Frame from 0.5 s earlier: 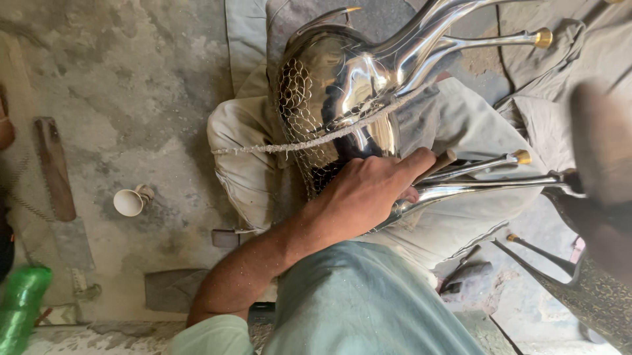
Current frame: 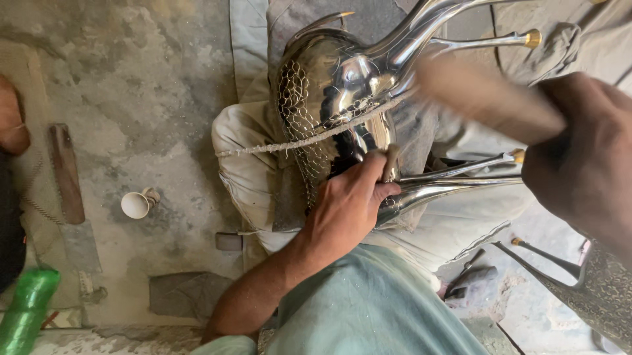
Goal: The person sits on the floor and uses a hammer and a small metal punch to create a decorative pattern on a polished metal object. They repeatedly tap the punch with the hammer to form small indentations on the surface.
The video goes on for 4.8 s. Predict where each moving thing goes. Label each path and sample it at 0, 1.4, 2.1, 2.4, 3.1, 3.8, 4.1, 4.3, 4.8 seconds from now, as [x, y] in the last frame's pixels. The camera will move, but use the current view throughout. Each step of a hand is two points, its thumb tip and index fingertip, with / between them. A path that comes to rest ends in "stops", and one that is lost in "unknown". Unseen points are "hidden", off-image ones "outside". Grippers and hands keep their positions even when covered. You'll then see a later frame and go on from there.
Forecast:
wooden mallet bar: [513, 110] [542, 266] [425, 322] [469, 316] [502, 292] [536, 275] [519, 280] [528, 268] [568, 279]
small metal punch: [391, 166] [343, 229] hidden hidden hidden [455, 246] [451, 265] [433, 225] [442, 232]
polished metal deer figurine: [348, 123] [352, 159] [348, 149] stops
left hand: [398, 186]/[390, 156] [369, 236]/[347, 222] [372, 233]/[354, 227] [376, 232]/[359, 222] [382, 236]/[379, 229] [420, 241]/[452, 233] [422, 250]/[456, 252] [432, 239]/[447, 221] [421, 240]/[445, 224]
right hand: [544, 140]/[551, 100] [494, 284]/[528, 271] [473, 323]/[449, 279] [480, 321]/[455, 286] [539, 304]/[547, 276] [512, 277]/[543, 270] [477, 282]/[517, 278] [490, 279]/[520, 270] [527, 271]/[566, 254]

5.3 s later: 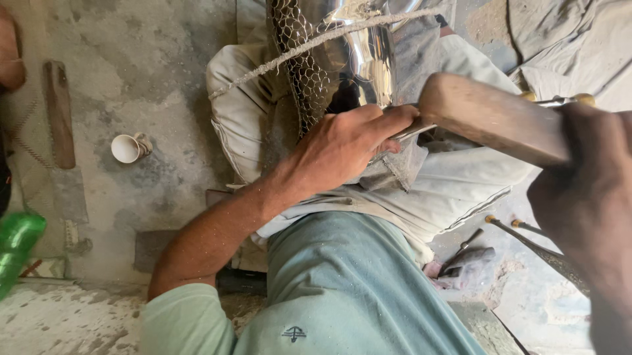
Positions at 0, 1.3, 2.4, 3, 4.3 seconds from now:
wooden mallet bar: [523, 128] [473, 172] [552, 52] [542, 149] [538, 231]
small metal punch: [413, 129] hidden [380, 113] [410, 119] [464, 156]
left hand: [396, 135]/[418, 114] [360, 134]/[344, 116] [403, 128]/[384, 111] [415, 144]/[429, 114] [428, 138]/[477, 142]
right hand: [561, 158]/[566, 116] [526, 187]/[561, 104] [612, 97]/[580, 34] [594, 173]/[598, 125] [508, 224]/[552, 210]

